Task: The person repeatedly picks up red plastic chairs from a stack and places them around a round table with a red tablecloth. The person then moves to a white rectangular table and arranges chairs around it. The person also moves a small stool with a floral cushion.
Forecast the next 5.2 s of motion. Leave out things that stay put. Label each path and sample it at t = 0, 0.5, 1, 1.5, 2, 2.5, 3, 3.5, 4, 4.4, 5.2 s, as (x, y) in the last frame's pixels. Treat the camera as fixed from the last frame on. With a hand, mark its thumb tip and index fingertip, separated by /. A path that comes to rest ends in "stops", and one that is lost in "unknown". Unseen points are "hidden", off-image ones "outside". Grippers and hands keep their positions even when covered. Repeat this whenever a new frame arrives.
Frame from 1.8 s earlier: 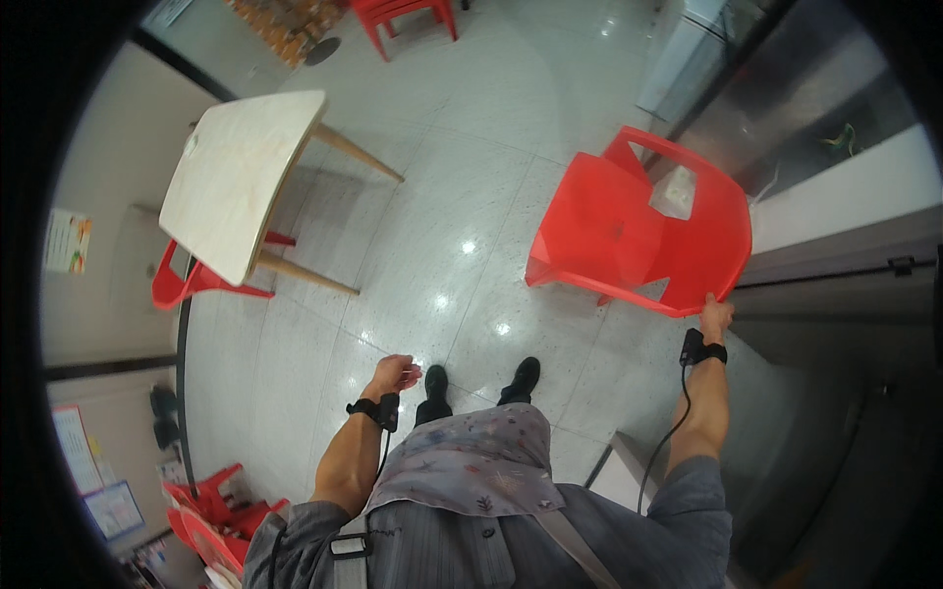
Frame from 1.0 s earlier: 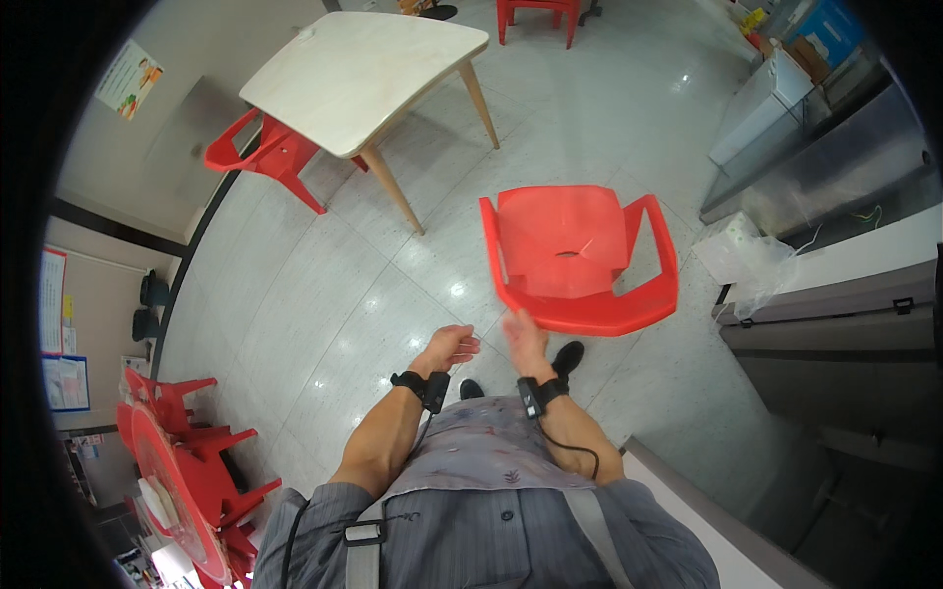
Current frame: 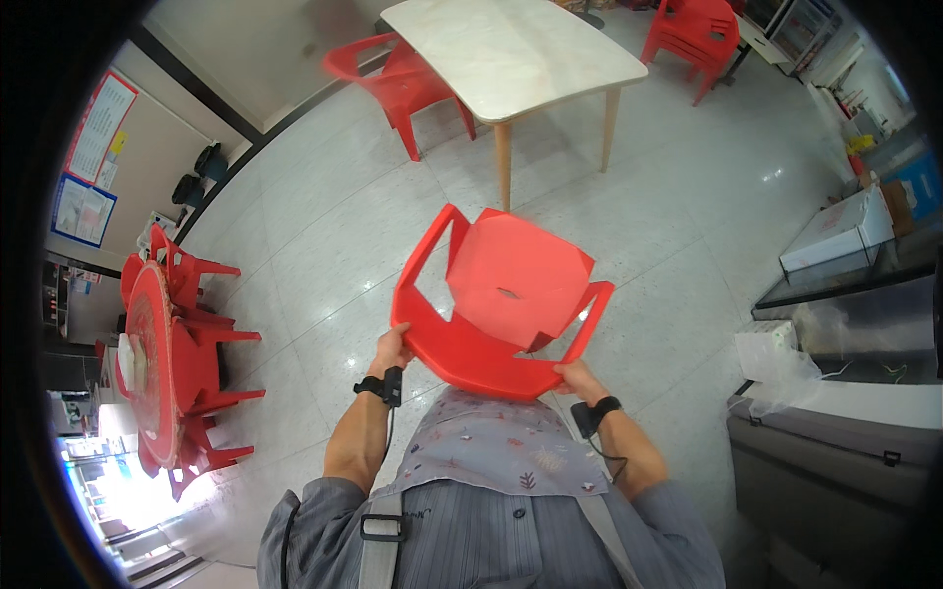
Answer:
red plastic armchair: (501, 303) (440, 268) (425, 239) (439, 204) (452, 191) (492, 227) (493, 214) (494, 201) (498, 198) (493, 161) (473, 138)
red plastic armchair: (401, 82) (401, 82) (401, 82) (401, 82) (401, 82) (436, 92) (417, 97) (408, 86) (410, 77) (415, 58) (412, 37)
left hand: (406, 319)/(412, 322) (390, 324)/(387, 320) (382, 289)/(380, 286) (378, 246)/(375, 248) (382, 220)/(381, 230) (422, 125)/(421, 138) (382, 148)/(381, 150) (393, 144)/(393, 145) (409, 137)/(409, 138) (409, 127)/(419, 145) (408, 143)/(411, 137)
right hand: (555, 365)/(552, 365) (485, 330)/(489, 340) (460, 310)/(462, 318) (451, 284)/(449, 295) (493, 286)/(488, 295) (497, 333)/(493, 331) (490, 321)/(496, 317) (524, 316)/(527, 312) (532, 310)/(533, 309) (538, 274)/(529, 280) (583, 296)/(581, 298)

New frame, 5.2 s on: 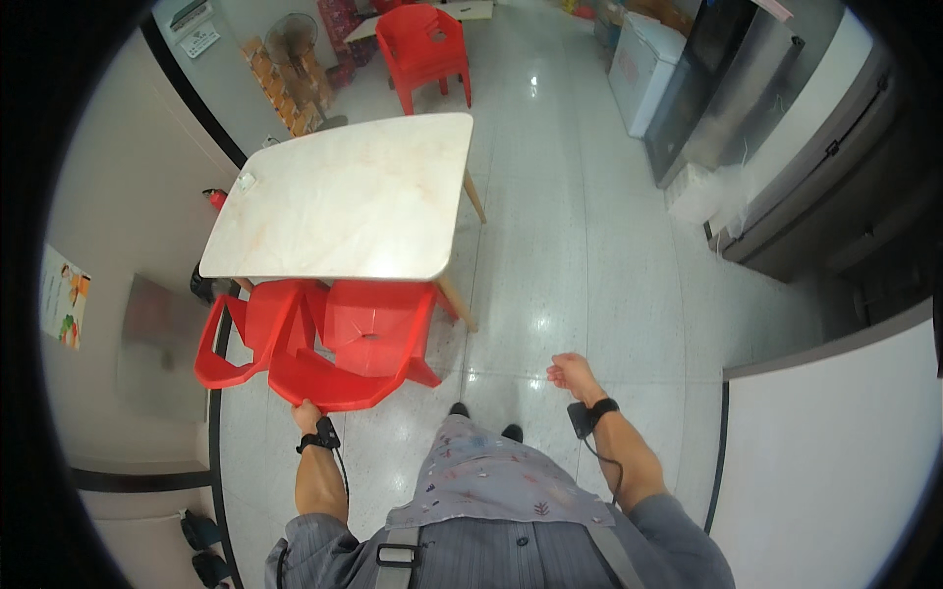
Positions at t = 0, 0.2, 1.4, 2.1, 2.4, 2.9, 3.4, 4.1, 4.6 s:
red plastic armchair: (358, 348) (358, 350) (395, 290) stops
red plastic armchair: (423, 44) (423, 44) (423, 44) (423, 44) (423, 44) (423, 44) (423, 44) (457, 99) (472, 66)
left hand: (310, 395)/(305, 387) (315, 396)/(303, 386) (462, 354)/(465, 359) (502, 307)/(506, 310) (499, 276)/(500, 279) (482, 314)/(484, 318) (472, 267)/(475, 269) (515, 230)/(516, 235) (525, 212)/(530, 224)
right hand: (556, 357)/(555, 360) (560, 351)/(558, 355) (617, 268)/(614, 271) (595, 235)/(595, 241) (599, 224)/(599, 229) (541, 180)/(541, 185) (508, 140)/(508, 144) (446, 92)/(440, 86) (450, 83)/(446, 83)

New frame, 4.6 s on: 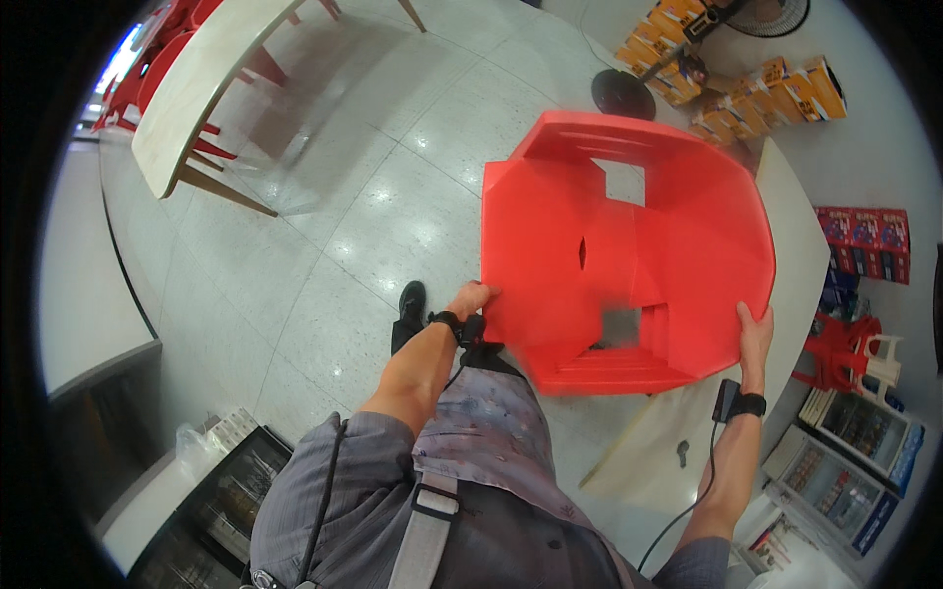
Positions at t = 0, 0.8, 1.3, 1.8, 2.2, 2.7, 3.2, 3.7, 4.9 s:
red plastic armchair: (619, 253) (665, 149) (450, 73) (420, 82) (445, 56) (427, 26) (413, 19) stops
red plastic armchair: (604, 368) (604, 368) (604, 368) (604, 368) (604, 368) (604, 368) (604, 368) (604, 368) (599, 237)
left hand: (499, 287)/(493, 289) (437, 144)/(469, 154) (337, 122)/(367, 126) (307, 120)/(336, 117) (370, 164)/(386, 169) (361, 227)/(369, 232) (368, 211)/(373, 214) (446, 220)/(450, 226) (473, 297)/(479, 306)

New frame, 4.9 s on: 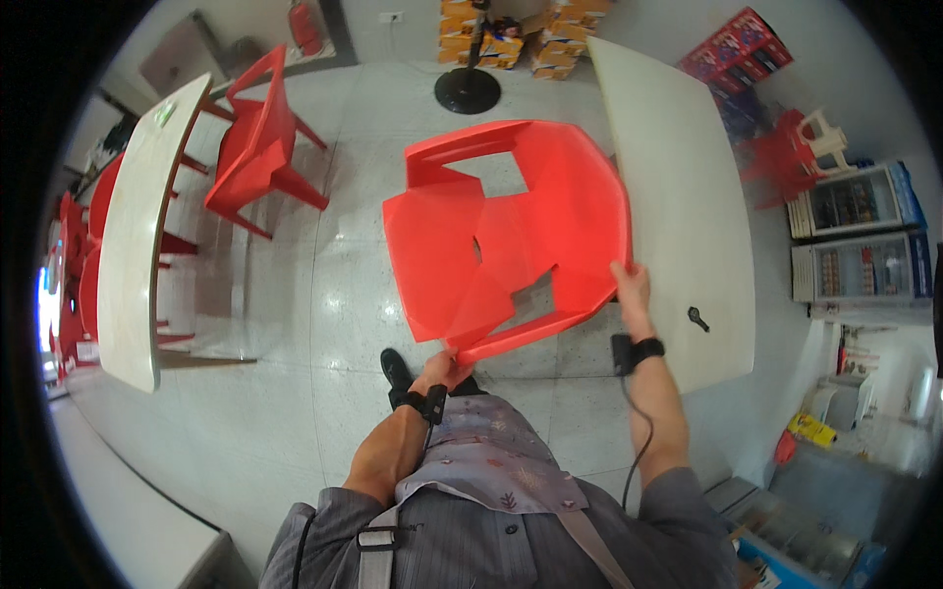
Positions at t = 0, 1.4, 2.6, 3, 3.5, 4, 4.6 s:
red plastic armchair: (259, 147) (259, 147) (259, 147) (259, 147) (259, 147) (345, 167) (265, 174)
red plastic armchair: (508, 240) (485, 85) (236, 365) (203, 366) (208, 346) (271, 342) (227, 324)
left hand: (455, 344)/(465, 348) (249, 261)/(269, 246) (339, 354)/(352, 347) (311, 342)/(322, 332) (325, 342)/(337, 328) (365, 391)/(378, 378) (309, 393)/(324, 383)

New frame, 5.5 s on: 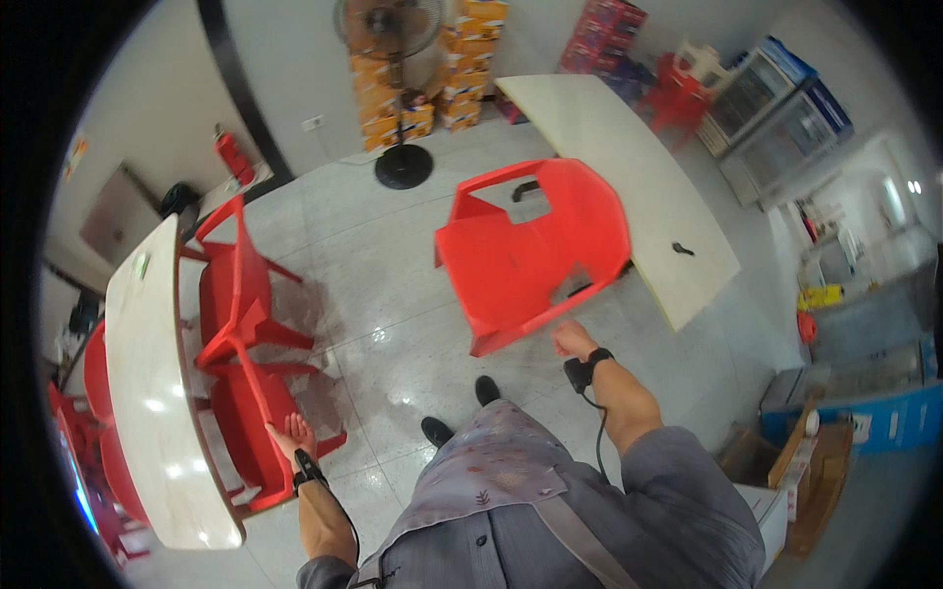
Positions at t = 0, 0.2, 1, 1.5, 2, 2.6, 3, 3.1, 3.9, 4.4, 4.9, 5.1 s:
red plastic armchair: (258, 427) (284, 393) stops
red plastic armchair: (530, 250) (530, 250) (515, 268) (477, 316) (531, 234) (526, 206) (529, 190) (529, 189) (624, 177) stops
left hand: (267, 421)/(287, 416) (290, 407)/(299, 408) (459, 388)/(469, 401) (384, 391)/(379, 391) (454, 279)/(453, 275) (432, 227)/(430, 225) (447, 238)/(448, 237) (449, 225)/(449, 225) (449, 276)/(448, 278) (471, 317)/(470, 319) (491, 358)/(486, 363) (536, 390)/(528, 396)
right hand: (553, 332)/(556, 341) (558, 314)/(561, 325) (555, 309)/(568, 309) (545, 332)/(538, 335) (508, 300)/(494, 301) (544, 365)/(538, 368) (534, 382)/(528, 386) (539, 388)/(534, 391) (576, 348)/(569, 352) (618, 379)/(611, 380) (647, 341)/(637, 343) (647, 311)/(637, 312)

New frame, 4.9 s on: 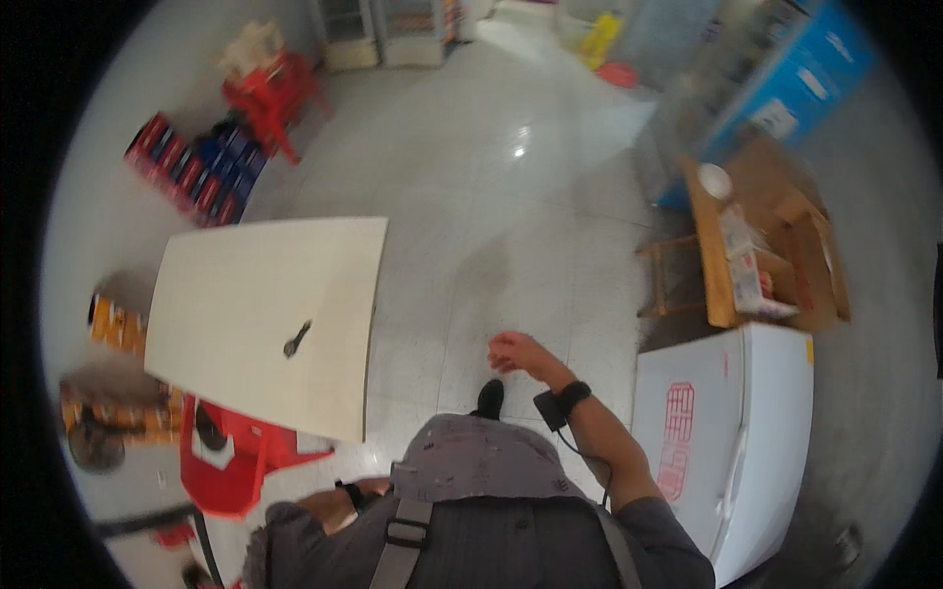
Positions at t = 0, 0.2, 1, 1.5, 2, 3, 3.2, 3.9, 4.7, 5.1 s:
left hand: (405, 485)/(412, 484) (441, 496)/(448, 494) (572, 457)/(577, 455) (581, 420)/(582, 416) (635, 300)/(626, 304) (525, 213)/(522, 231) (506, 212)/(503, 234) (514, 182)/(506, 204) (511, 241)/(516, 238) (495, 244)/(499, 251)
right hand: (492, 343)/(490, 347) (453, 339)/(451, 343) (485, 362)/(483, 369) (471, 324)/(472, 335) (487, 328)/(489, 337) (511, 222)/(518, 241) (518, 211)/(526, 228) (519, 202)/(524, 215) (498, 251)/(501, 261) (441, 227)/(442, 225)

